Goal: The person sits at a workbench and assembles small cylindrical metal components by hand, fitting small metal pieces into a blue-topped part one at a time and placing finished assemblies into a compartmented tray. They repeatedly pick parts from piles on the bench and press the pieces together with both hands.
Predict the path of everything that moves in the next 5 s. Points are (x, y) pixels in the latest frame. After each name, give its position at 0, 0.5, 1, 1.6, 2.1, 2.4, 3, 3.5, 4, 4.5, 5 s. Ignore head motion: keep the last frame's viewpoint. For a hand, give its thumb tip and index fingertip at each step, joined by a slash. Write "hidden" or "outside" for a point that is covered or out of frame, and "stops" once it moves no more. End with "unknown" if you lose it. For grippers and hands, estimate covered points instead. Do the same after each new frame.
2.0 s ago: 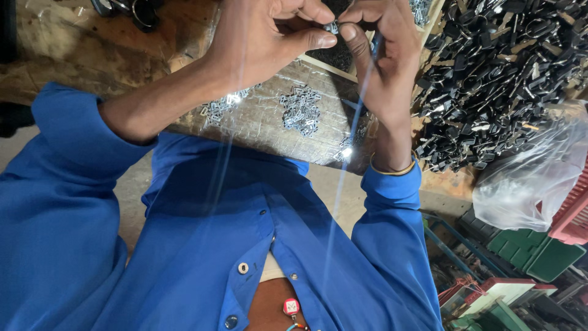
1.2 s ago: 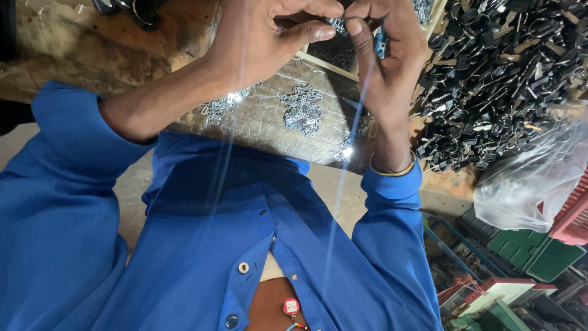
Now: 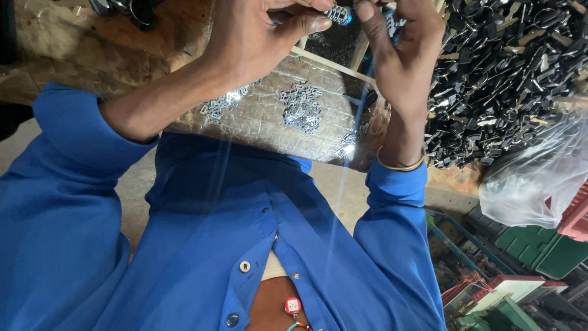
blue-topped metal lock cylinder: (338, 15) (367, 14) (369, 22) (364, 28) (353, 16) outside (302, 32) (278, 66) (280, 128) (329, 124) (359, 113)
left hand: (324, 22)/outside (351, 24)/(361, 7) (361, 31)/(367, 15) (352, 36)/(359, 21) (345, 22)/(349, 8) outside unknown
right hand: (359, 8)/outside (383, 2)/(394, 3) (386, 23)/(394, 18) (396, 17)/(399, 12) (367, 14)/outside outside (362, 101)/(371, 87) (272, 113)/(286, 85) (298, 149)/(319, 114) (343, 144)/(346, 137) (369, 121)/(380, 104)

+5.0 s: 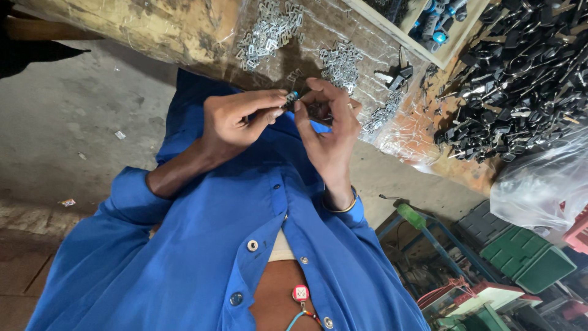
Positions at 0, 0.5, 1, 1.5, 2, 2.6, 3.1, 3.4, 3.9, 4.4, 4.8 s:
blue-topped metal lock cylinder: (289, 98) (285, 82) (309, 97) (315, 95) (297, 89) (302, 89) (300, 89) (291, 89) (289, 93) (290, 98) (291, 98)
left hand: (277, 110)/(280, 96) (273, 91)/(274, 77) (299, 109)/(301, 92) (298, 106)/(304, 94) (284, 98)/(286, 86) (290, 100)/(292, 85) (285, 100)/(289, 89) (279, 98)/(281, 85) (279, 102)/(280, 91) (283, 109)/(282, 95) (281, 109)/(283, 94)
right hand: (297, 108)/(308, 90) (305, 111)/(308, 93) (328, 110)/(335, 103) (317, 109)/(330, 101) (313, 114)/(329, 96) (311, 101)/(320, 97) (301, 103)/(311, 93) (309, 91)/(310, 75) (304, 122)/(305, 116) (306, 107)/(310, 104) (298, 107)/(309, 103)

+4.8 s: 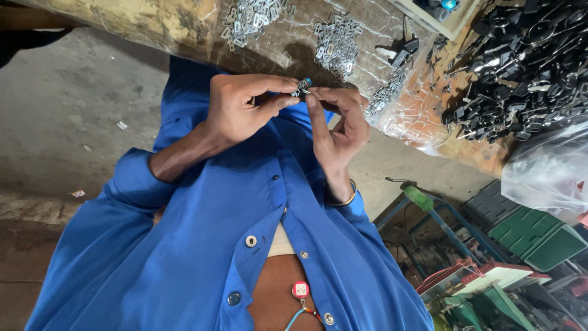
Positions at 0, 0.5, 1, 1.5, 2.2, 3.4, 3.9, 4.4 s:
blue-topped metal lock cylinder: (301, 87) (299, 90) (281, 91) (286, 95) (290, 103) (257, 78) (274, 69) (279, 72)
left hand: (291, 100)/(292, 84) (286, 103)/(288, 89) (272, 99)/(271, 85) (279, 108)/(276, 92) (277, 113)/(277, 105) (244, 95)/(239, 72) (255, 91)/(255, 65) (251, 94)/(257, 79)
right hand: (309, 97)/(321, 93) (304, 102)/(319, 98) (298, 98)/(306, 81) (294, 110)/(303, 106) (324, 113)/(329, 101) (312, 120)/(319, 116) (277, 95)/(296, 77) (272, 102)/(305, 80)

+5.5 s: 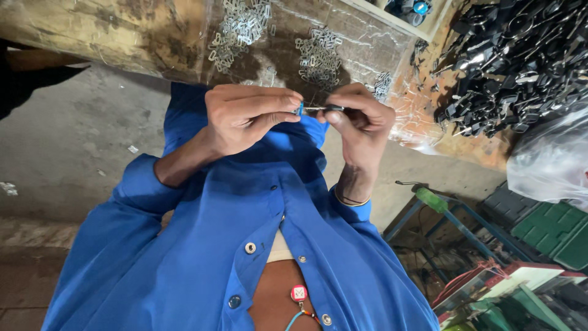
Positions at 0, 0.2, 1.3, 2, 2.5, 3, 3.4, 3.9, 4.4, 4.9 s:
bunch of black-headed keys: hidden hidden hidden (388, 17) (378, 35) stops
left hand: (293, 113)/(292, 100) (290, 111)/(290, 97) (326, 67)/(330, 49) outside unknown
right hand: (329, 115)/(337, 101) (315, 110)/(323, 94) outside (396, 33)/(412, 25) outside outside outside outside outside outside

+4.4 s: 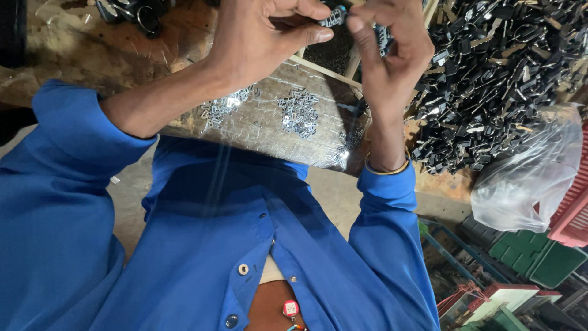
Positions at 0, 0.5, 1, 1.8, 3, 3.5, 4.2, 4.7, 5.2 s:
blue-topped metal lock cylinder: (334, 17) (328, 23) (327, 20) (317, 32) (326, 30) (326, 30) (326, 35) (332, 34) (331, 37)
left hand: (323, 35)/(324, 11) (325, 37)/(325, 15) (316, 38)/(316, 14) (315, 44)/(313, 22) (313, 42)/(314, 22) (314, 42)/(315, 25) (318, 44)/(316, 30) (316, 43)/(318, 29) (320, 46)/(322, 31)
right hand: (347, 20)/(355, 13) (337, 31)/(344, 17) (340, 36)/(350, 31) (324, 34)/(329, 26) (341, 29)/(343, 25) (340, 25)/(344, 20) (336, 34)/(337, 25) (344, 29)/(355, 27) (342, 35)/(344, 27)

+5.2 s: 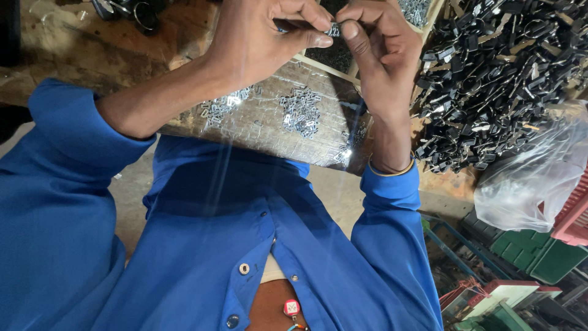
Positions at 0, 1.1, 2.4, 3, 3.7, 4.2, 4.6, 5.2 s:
blue-topped metal lock cylinder: (334, 29) (339, 33) (334, 45) (304, 82) (276, 117) (268, 135) (274, 132) (269, 127)
left hand: (322, 40)/(323, 24) (328, 45)/(328, 29) (322, 54)/(322, 43) unknown
right hand: (345, 28)/(347, 19) (347, 29)/(353, 24) (342, 45)/(349, 33) (357, 120)/(368, 110) (304, 162)/(307, 159) (289, 148)/(295, 146) (279, 139)/(285, 130) (285, 144)/(288, 138)

